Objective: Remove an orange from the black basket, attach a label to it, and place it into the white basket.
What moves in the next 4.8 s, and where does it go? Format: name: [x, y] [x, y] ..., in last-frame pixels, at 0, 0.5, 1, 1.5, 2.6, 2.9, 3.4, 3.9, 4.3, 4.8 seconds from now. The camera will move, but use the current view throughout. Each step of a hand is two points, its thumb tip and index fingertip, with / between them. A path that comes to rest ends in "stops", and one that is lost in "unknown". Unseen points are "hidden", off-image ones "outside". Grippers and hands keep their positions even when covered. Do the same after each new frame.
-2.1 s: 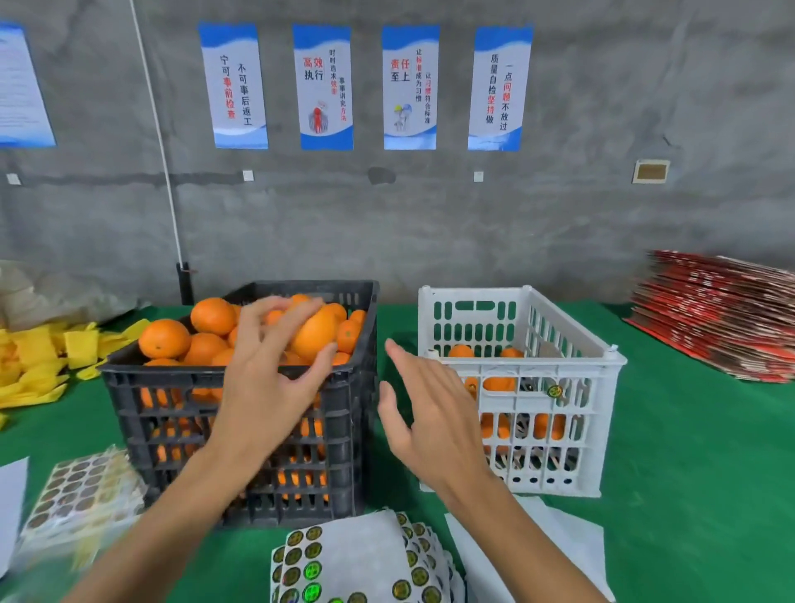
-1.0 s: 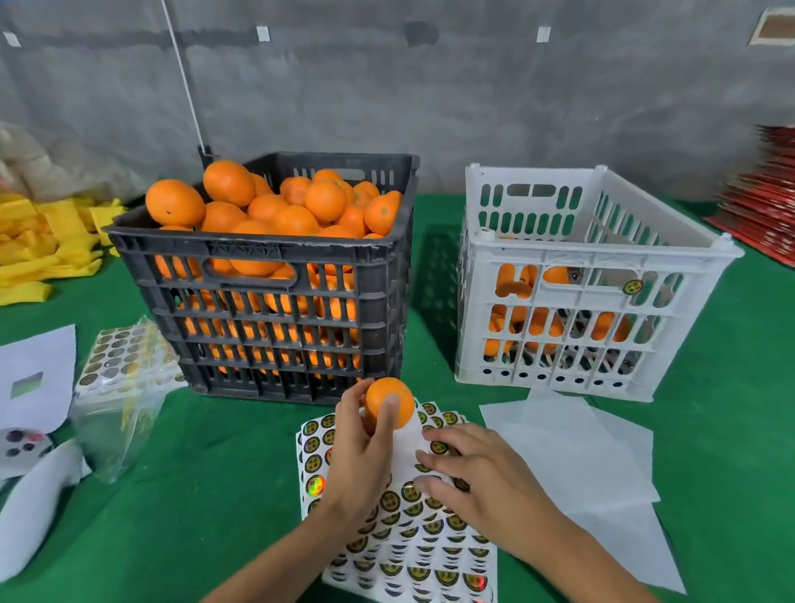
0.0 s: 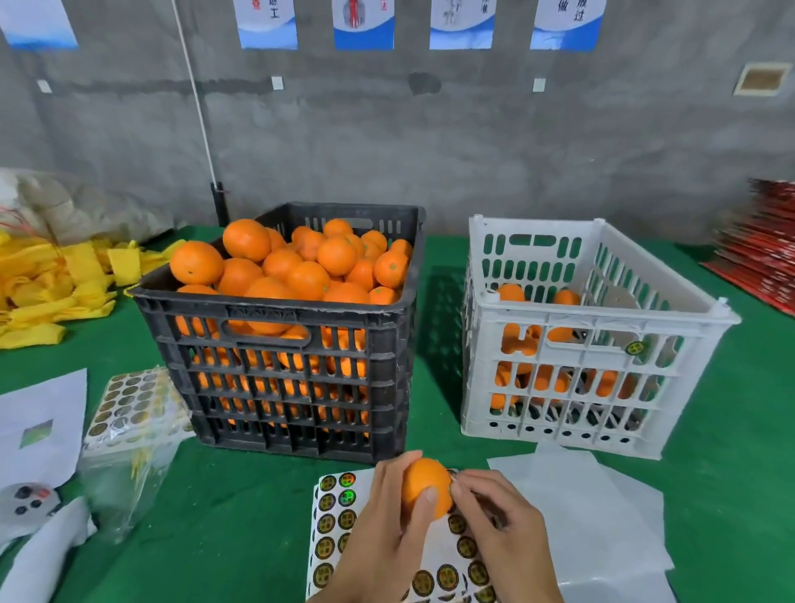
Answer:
orange: [426, 486] [434, 467] [580, 263] hidden hidden hidden hidden hidden hidden hidden
orange: [196, 262] [196, 262] [196, 262] hidden [418, 455] [417, 459] [412, 457] stops
round sticker label: hidden hidden hidden hidden hidden hidden hidden hidden [433, 526] [441, 473]
left hand: [435, 491]/[425, 451] [466, 490]/[433, 446] [585, 269]/[577, 223] [264, 258]/[222, 236] [430, 461]/[417, 429] [425, 465]/[414, 432] [416, 456]/[408, 432] stops
right hand: [451, 494]/[444, 485] [429, 490]/[444, 428] [579, 290]/[601, 255] [426, 337]/[426, 301] [444, 536]/[430, 485] [434, 555]/[425, 526] [427, 554]/[423, 528] [428, 548]/[429, 525] [428, 533]/[427, 509] [447, 469]/[435, 470]

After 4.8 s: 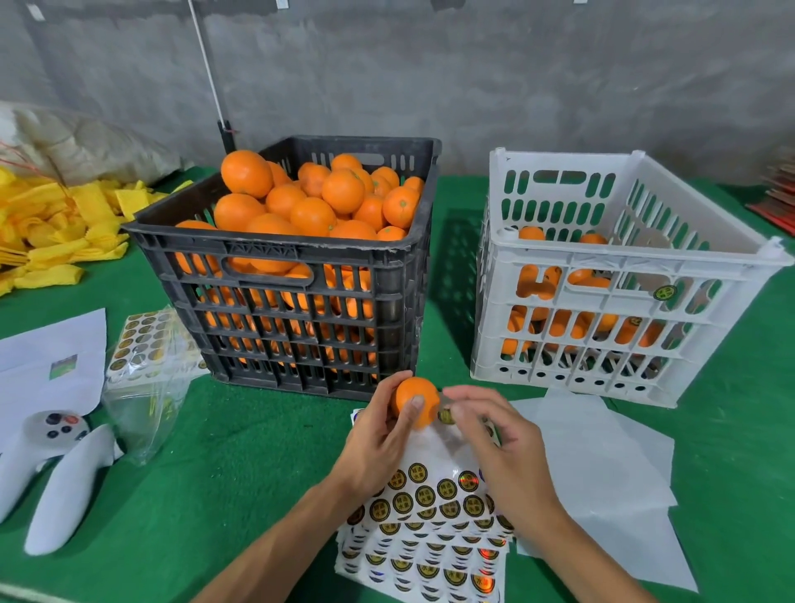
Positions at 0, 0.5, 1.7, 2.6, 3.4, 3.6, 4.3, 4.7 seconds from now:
orange: [416, 402] [414, 400] [633, 171] hidden hidden hidden hidden hidden
orange: [270, 230] [270, 230] [270, 230] hidden [416, 403] [399, 402] [396, 407] [394, 408]
round sticker label: [446, 414] [457, 369] hidden hidden hidden hidden hidden hidden
left hand: [417, 396]/[415, 374] [412, 395]/[415, 369] [625, 168]/[593, 137] [320, 207]/[301, 181] [431, 417]/[419, 372] [412, 411]/[396, 372] [398, 402]/[386, 373] [395, 400]/[386, 373]
right hand: [452, 411]/[440, 412] [429, 414]/[454, 365] [578, 226]/[639, 172] [402, 271]/[425, 208] [413, 434]/[432, 373] [408, 490]/[413, 415] [405, 498]/[401, 473] [413, 484]/[407, 477]

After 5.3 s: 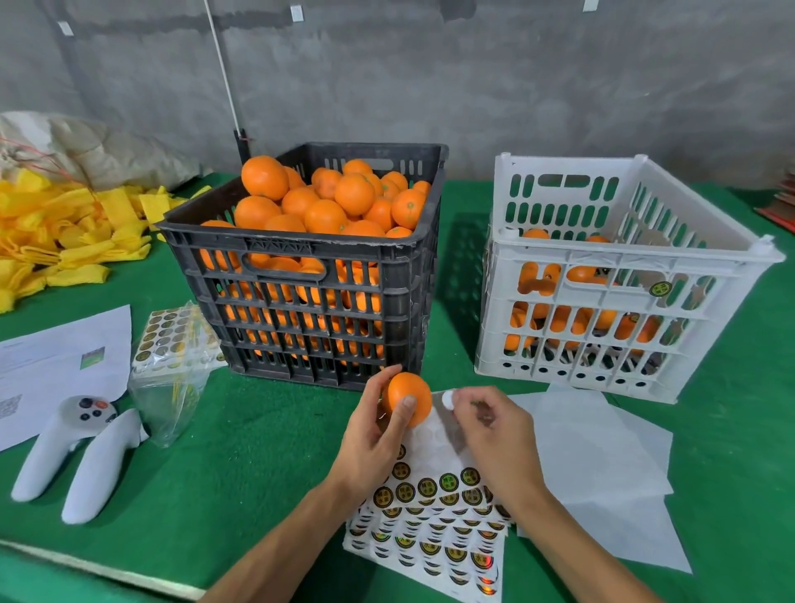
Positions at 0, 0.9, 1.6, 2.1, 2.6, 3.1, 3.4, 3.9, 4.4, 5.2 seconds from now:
orange: [407, 398] [616, 178] hidden hidden hidden hidden hidden hidden hidden hidden
orange: [354, 194] [354, 194] [388, 188] [426, 182] [441, 386] [411, 388] [413, 391] [415, 393] [423, 395] [546, 201]
left hand: [410, 395]/[400, 365] [607, 185]/[585, 153] [388, 237]/[371, 214] [444, 195]/[418, 135] [458, 400]/[441, 356] [410, 383]/[399, 367] [411, 385]/[400, 370] [415, 387]/[402, 370] [428, 394]/[411, 371] [535, 202]/[517, 169]
right hand: [457, 396]/[451, 399] [588, 230]/[628, 161] [408, 216]/[405, 185] [415, 223]/[455, 156] [443, 422]/[460, 367] [418, 507]/[412, 448] [416, 492]/[411, 462] [428, 472]/[420, 471] [466, 379]/[461, 381] [551, 237]/[594, 192]

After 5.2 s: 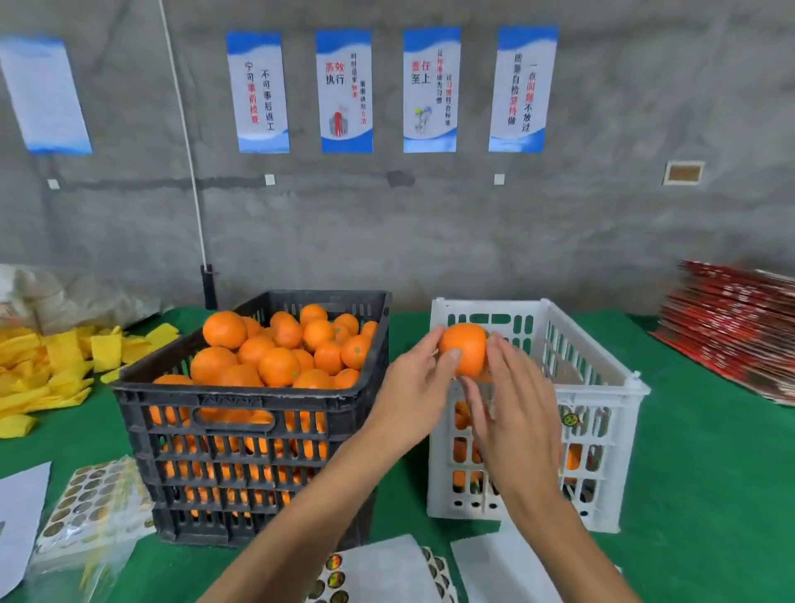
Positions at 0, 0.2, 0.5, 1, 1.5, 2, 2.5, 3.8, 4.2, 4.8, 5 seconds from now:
orange: [463, 349] [492, 343] hidden hidden hidden hidden hidden hidden hidden hidden hidden
orange: hidden hidden hidden [324, 342] [354, 424] [386, 551] [354, 545] [361, 549] [364, 552] [367, 553] [367, 559]
left hand: [452, 354]/[437, 325] [468, 342]/[477, 319] [364, 338]/[357, 323] [337, 355]/[332, 326] [375, 448]/[349, 391] [403, 558]/[393, 512] [369, 546]/[357, 510] [362, 539]/[360, 511] [362, 538]/[364, 515] [368, 542]/[368, 515] [370, 549]/[369, 518]
right hand: [469, 380]/[495, 344] [501, 372]/[521, 335] [413, 386]/[412, 355] [331, 408]/[329, 359] [361, 460]/[387, 401] [401, 587]/[405, 550] outside outside outside outside outside

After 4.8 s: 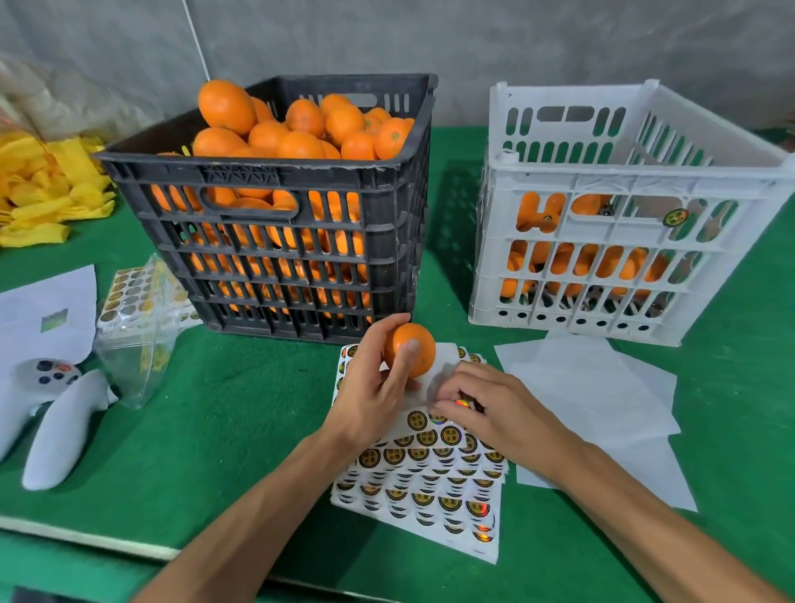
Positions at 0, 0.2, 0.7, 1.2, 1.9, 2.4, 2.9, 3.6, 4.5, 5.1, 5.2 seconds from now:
orange: [410, 349] [410, 355] [408, 354] [421, 362] [530, 193] hidden hidden hidden hidden hidden hidden
orange: [299, 147] [299, 147] [299, 147] [299, 147] [299, 147] [347, 109] [447, 28] [392, 338] [389, 342] stops
round sticker label: hidden hidden hidden [436, 364] [541, 169] hidden hidden hidden hidden hidden hidden
left hand: [412, 339]/[410, 317] [414, 346]/[411, 321] [410, 343]/[407, 320] [415, 340]/[426, 330] [538, 202]/[537, 163] [321, 176]/[325, 143] [467, 103]/[465, 22] [422, 353]/[399, 312] [417, 352]/[394, 313] [410, 348]/[391, 314] [411, 348]/[393, 313]
right hand: [433, 406]/[438, 406] [440, 424]/[441, 408] [453, 413]/[438, 395] [483, 336]/[452, 330] [513, 226]/[556, 160] [532, 151]/[523, 170] [466, 167]/[495, 101] [410, 431]/[405, 357] [410, 421]/[403, 400] [406, 430]/[400, 403] [414, 433]/[407, 384]

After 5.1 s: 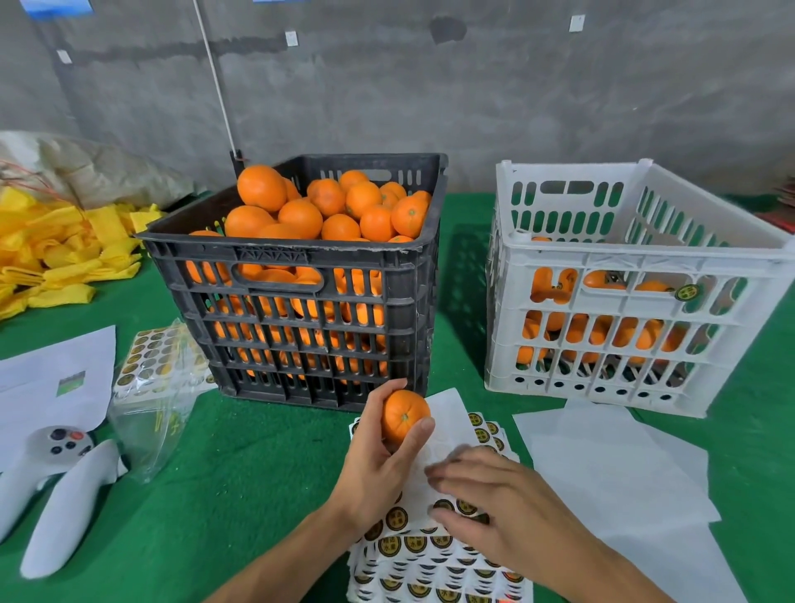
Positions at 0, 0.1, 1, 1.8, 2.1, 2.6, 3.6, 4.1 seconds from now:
left hand: [429, 421]/[408, 383] [431, 421]/[410, 382] [426, 418]/[406, 383] [435, 425]/[409, 381] [437, 420]/[417, 383] [404, 401]/[395, 379] [420, 412]/[408, 386] [418, 411]/[409, 389]
right hand: [426, 513]/[419, 479] [435, 517]/[425, 458] [441, 527]/[426, 485] [451, 462]/[449, 465] [435, 475]/[435, 453] [447, 521]/[440, 478] [452, 491]/[460, 485] [472, 528]/[462, 475]

